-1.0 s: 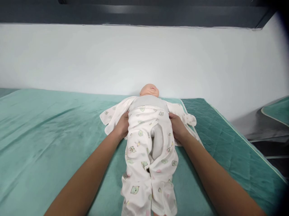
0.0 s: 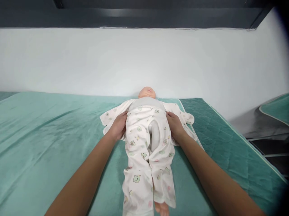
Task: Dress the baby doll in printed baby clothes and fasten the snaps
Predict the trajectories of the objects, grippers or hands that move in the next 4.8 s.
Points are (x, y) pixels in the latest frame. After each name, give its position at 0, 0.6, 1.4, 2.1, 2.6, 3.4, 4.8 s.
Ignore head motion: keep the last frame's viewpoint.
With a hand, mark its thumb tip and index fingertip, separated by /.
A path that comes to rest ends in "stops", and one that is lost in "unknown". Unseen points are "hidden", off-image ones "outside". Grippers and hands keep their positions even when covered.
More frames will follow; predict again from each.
printed baby pants: (149, 150) (148, 152) (148, 154) (148, 146) (148, 138) (148, 141) (148, 149)
left hand: (133, 115)/(135, 112) (134, 110)/(137, 109) (140, 115)/(140, 114) (140, 103)/(140, 104) (140, 104)/(139, 107) (136, 101)/(135, 102) (130, 199)/(134, 190)

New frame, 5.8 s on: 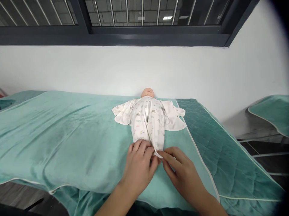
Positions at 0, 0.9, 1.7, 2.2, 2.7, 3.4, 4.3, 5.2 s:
printed baby pants: (148, 126) (148, 129) (145, 126) (144, 127) (146, 128) (147, 128) (151, 127) (156, 127)
left hand: (155, 155)/(156, 155) (143, 164)/(150, 156) (134, 159)/(139, 155) (127, 165)/(130, 162) (135, 160)/(135, 154) (127, 164)/(130, 154) (138, 125)/(141, 123) (140, 127)/(141, 124)
right hand: (165, 160)/(158, 153) (168, 170)/(166, 162) (148, 153)/(146, 154) (151, 160)/(143, 162) (149, 159)/(144, 157) (154, 160)/(150, 158) (160, 128)/(159, 129) (161, 128)/(158, 125)

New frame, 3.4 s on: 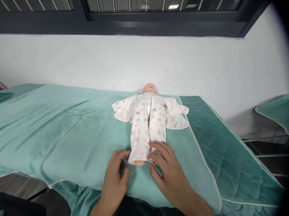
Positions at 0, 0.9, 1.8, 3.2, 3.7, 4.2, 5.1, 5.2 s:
printed baby pants: (148, 127) (151, 125) (157, 126) (153, 131) stops
printed baby snap shirt: (171, 112) (171, 112) (171, 112) (170, 113) (170, 113) (145, 109) (150, 113) (149, 113)
left hand: (125, 163)/(129, 153) (139, 122)/(141, 120) (140, 125)/(142, 122) (126, 118)/(121, 116) (121, 122)/(120, 121) (119, 116)/(116, 115) (137, 92)/(135, 95) (140, 92)/(138, 95)
right hand: (154, 161)/(149, 158) (161, 127)/(160, 127) (163, 127)/(159, 123) (183, 120)/(185, 122) (187, 120)/(188, 123) (162, 110)/(164, 112) (154, 93)/(156, 96) (151, 93)/(155, 96)

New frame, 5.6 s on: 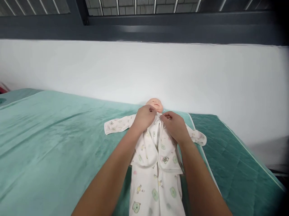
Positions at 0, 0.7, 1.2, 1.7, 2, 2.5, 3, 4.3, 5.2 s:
left hand: (154, 110)/(156, 112) (155, 115)/(156, 114) (153, 115)/(155, 112) (153, 118)/(155, 112) (152, 118)/(155, 112) (151, 117)/(157, 115) (150, 117)/(155, 115) (154, 123)/(155, 125) (155, 125)/(156, 124)
right hand: (161, 116)/(161, 119) (160, 113)/(156, 112) (158, 116)/(155, 114) (157, 117)/(155, 116) (158, 117)/(156, 116) (161, 118)/(156, 118) (160, 118)/(154, 117) (162, 126)/(160, 127) (157, 129)/(158, 125)

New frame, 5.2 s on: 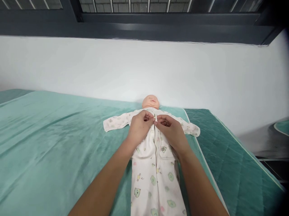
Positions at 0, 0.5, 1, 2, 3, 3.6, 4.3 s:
left hand: (154, 119)/(154, 118) (155, 119)/(156, 117) (150, 120)/(152, 118) (147, 122)/(155, 122) (155, 129)/(155, 131) (157, 132)/(155, 132) (154, 133)/(152, 132)
right hand: (156, 122)/(156, 119) (155, 125)/(155, 120) (154, 125)/(155, 119) (157, 126)/(156, 122) (163, 131)/(164, 138) (159, 129)/(158, 134) (160, 126)/(159, 132)

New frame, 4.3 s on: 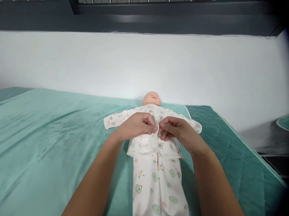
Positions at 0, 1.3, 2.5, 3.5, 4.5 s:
printed baby snap shirt: (155, 130) (155, 130) (152, 136) (152, 129) (154, 132)
left hand: (155, 130)/(154, 129) (155, 131)/(157, 126) (131, 159)/(134, 154) (107, 129)/(106, 117) (103, 126)/(104, 117)
right hand: (161, 123)/(161, 129) (158, 129)/(160, 127) (155, 158)/(148, 155) (177, 179)/(168, 174) (206, 128)/(206, 119)

